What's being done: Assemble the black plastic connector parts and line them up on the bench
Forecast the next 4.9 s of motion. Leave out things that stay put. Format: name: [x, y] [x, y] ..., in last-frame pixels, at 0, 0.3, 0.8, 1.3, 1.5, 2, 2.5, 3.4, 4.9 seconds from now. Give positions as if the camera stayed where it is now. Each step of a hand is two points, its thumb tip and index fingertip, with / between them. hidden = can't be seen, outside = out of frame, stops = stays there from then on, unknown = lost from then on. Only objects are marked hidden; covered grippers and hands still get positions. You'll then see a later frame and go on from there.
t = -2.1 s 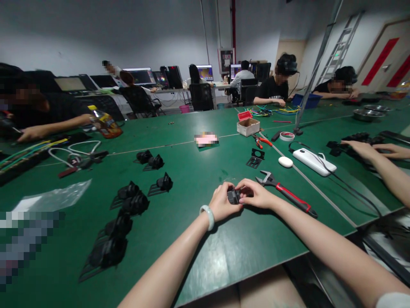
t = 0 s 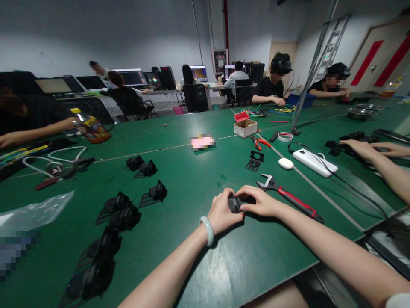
right hand: [242, 211]/[236, 199] [242, 210]/[236, 198] [242, 208]/[236, 199] [240, 204]/[236, 201] [240, 203]/[236, 202] [240, 201]/[236, 203] [244, 209]/[238, 197] [242, 209]/[237, 199] [239, 203]/[236, 202]

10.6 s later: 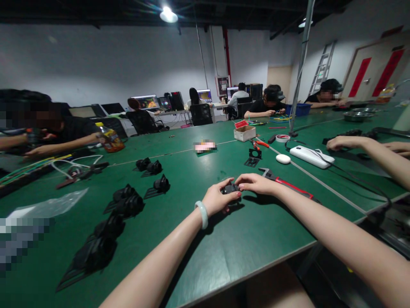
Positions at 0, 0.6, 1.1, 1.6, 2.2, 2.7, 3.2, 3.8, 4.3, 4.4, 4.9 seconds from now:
right hand: [240, 188]/[236, 186] [241, 196]/[235, 185] [240, 195]/[233, 185] [239, 191]/[235, 186] [239, 190]/[234, 187] [242, 197]/[235, 185] [241, 196]/[236, 186] [241, 195]/[235, 187] [240, 192]/[235, 187] stops

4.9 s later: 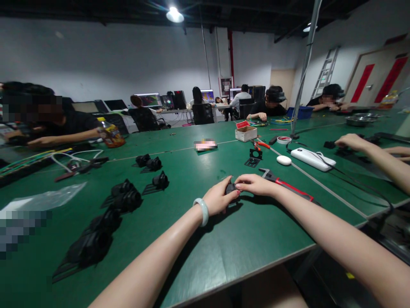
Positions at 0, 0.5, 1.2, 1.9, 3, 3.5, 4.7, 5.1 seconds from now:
right hand: [238, 188]/[236, 189] [241, 197]/[234, 185] [238, 192]/[233, 185] [239, 193]/[234, 187] [238, 195]/[233, 186] [235, 190]/[232, 188] [238, 189]/[235, 183] [239, 193]/[235, 185]

